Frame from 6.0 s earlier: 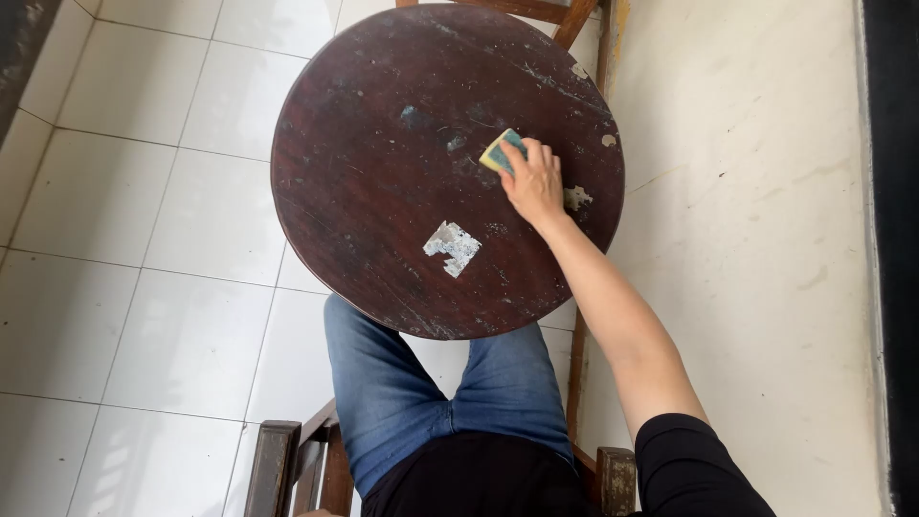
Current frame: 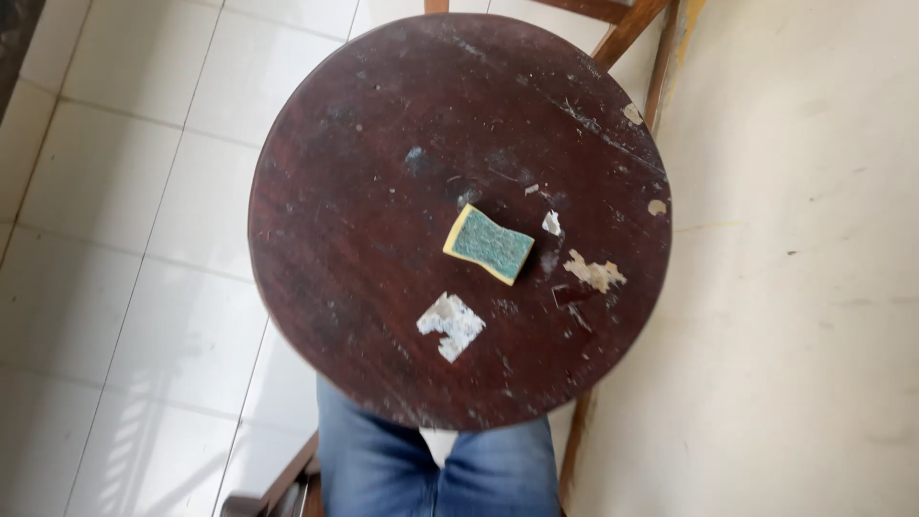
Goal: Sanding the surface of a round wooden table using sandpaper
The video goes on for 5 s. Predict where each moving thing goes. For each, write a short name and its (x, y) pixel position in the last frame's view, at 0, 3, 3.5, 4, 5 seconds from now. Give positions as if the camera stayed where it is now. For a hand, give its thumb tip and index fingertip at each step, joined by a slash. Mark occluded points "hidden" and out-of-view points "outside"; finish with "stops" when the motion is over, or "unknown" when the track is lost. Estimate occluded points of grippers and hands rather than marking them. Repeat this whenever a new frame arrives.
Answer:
yellow and green sanding sponge: (490, 244) (490, 244) (490, 244) (481, 244) (468, 293)

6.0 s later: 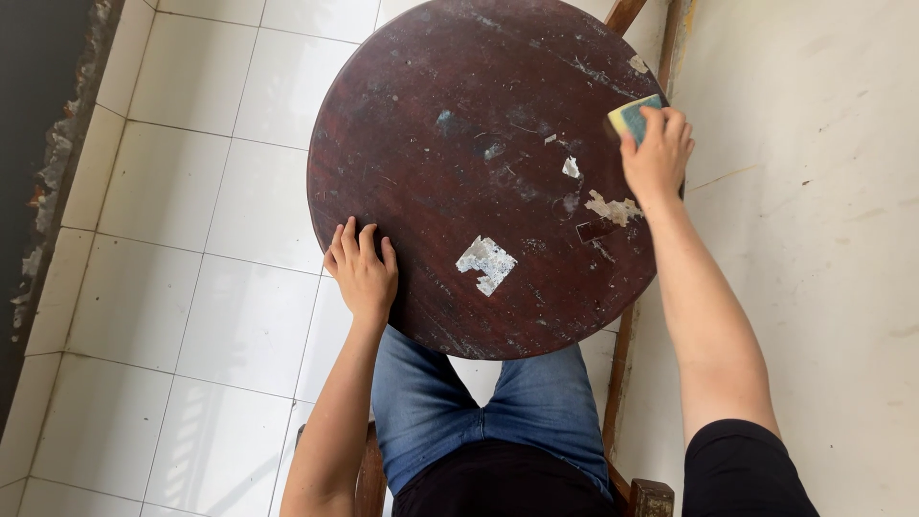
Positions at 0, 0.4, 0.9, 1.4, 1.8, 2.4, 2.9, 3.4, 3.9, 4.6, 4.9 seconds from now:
yellow and green sanding sponge: (636, 122) (513, 210) (631, 146) (571, 213) (590, 194) (634, 185) (540, 271) (597, 215) (637, 201) (566, 261) (628, 215)
left hand: (385, 240)/(373, 228) (384, 239)/(372, 227) (385, 240)/(373, 228) (384, 240)/(371, 228) (384, 240)/(372, 228) (405, 250)/(392, 221) stops
right hand: (620, 138)/(635, 116) (513, 224)/(512, 205) (622, 157)/(632, 144) (571, 229)/(573, 208) (585, 210)/(593, 192) (624, 201)/(629, 177) (542, 285)/(531, 257) (591, 230)/(592, 206) (631, 213)/(635, 190) (568, 276)/(560, 250) (616, 231)/(623, 207)

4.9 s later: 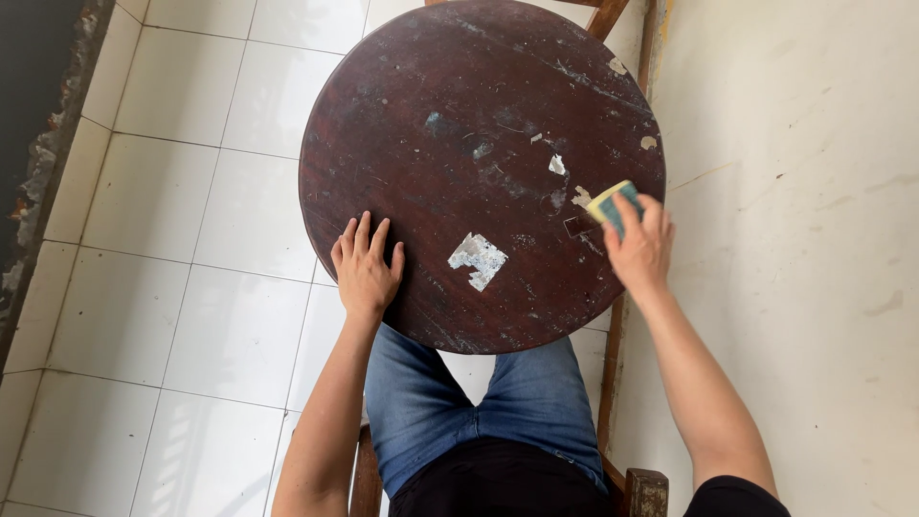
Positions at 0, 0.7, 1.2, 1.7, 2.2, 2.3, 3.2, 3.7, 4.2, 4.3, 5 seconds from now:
yellow and green sanding sponge: (615, 207) (637, 179) (529, 266) (584, 217) (619, 200) (631, 194) (604, 222) (557, 255) (539, 256) (515, 287) (533, 265)
right hand: (604, 223)/(610, 199) (626, 195)/(634, 169) (534, 283)/(522, 256) (579, 234)/(580, 209) (613, 217)/(616, 191) (623, 209)/(629, 185) (598, 238)/(600, 215) (560, 272)/(549, 245) (538, 274)/(534, 249) (517, 304)/(512, 278) (532, 282)/(530, 262)

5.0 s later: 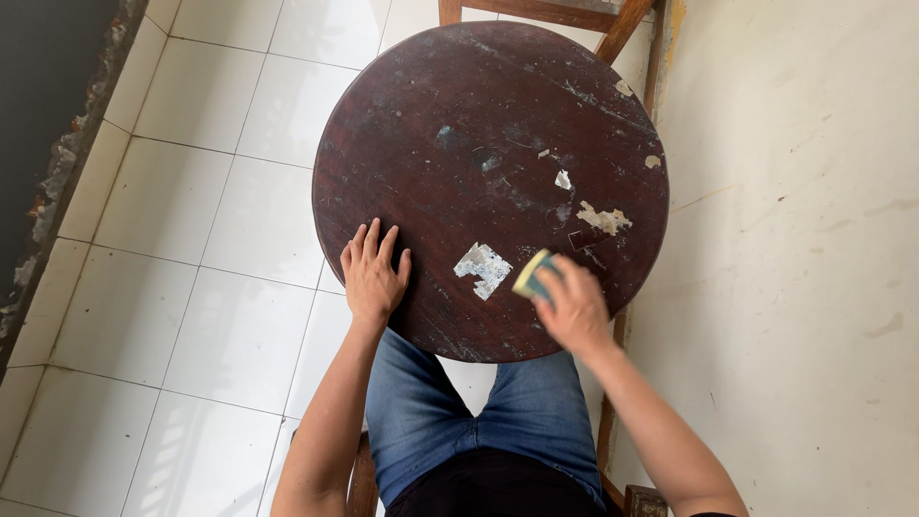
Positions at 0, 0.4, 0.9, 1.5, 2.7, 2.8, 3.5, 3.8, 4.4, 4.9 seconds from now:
yellow and green sanding sponge: (538, 277) (582, 252) (518, 286) (586, 247) (552, 298) (585, 265) (560, 273) (653, 187) (566, 210) (588, 180)
left hand: (407, 252)/(394, 229) (407, 252)/(395, 228) (407, 252)/(395, 229) (408, 252)/(396, 229) (468, 282)/(458, 254) stops
right hand: (537, 293)/(536, 273) (579, 267)/(577, 249) (521, 302)/(515, 281) (579, 261)/(581, 240) (552, 311)/(543, 287) (583, 281)/(580, 257) (560, 288)/(551, 263) (643, 198)/(653, 180) (565, 226)/(561, 203) (581, 193)/(585, 174)

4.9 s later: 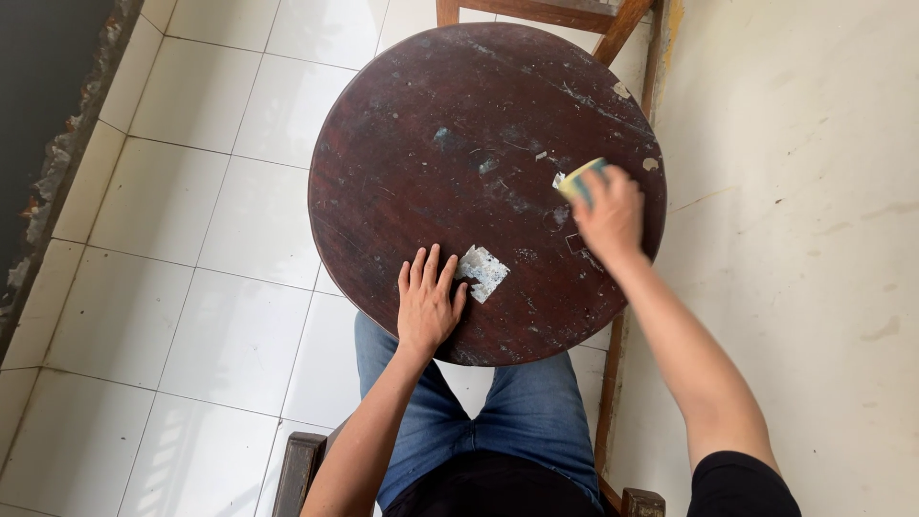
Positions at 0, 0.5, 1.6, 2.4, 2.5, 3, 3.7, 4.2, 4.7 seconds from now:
yellow and green sanding sponge: (584, 182) (590, 176) (602, 160) (605, 165) (556, 189) (594, 160) (554, 185) (505, 233) (615, 141)
right hand: (577, 196)/(582, 176) (583, 190)/(584, 168) (596, 174)/(598, 152) (598, 177)/(601, 156) (554, 205)/(553, 182) (591, 176)/(591, 152) (554, 200)/(546, 176) (508, 246)/(495, 225) (605, 157)/(611, 131)

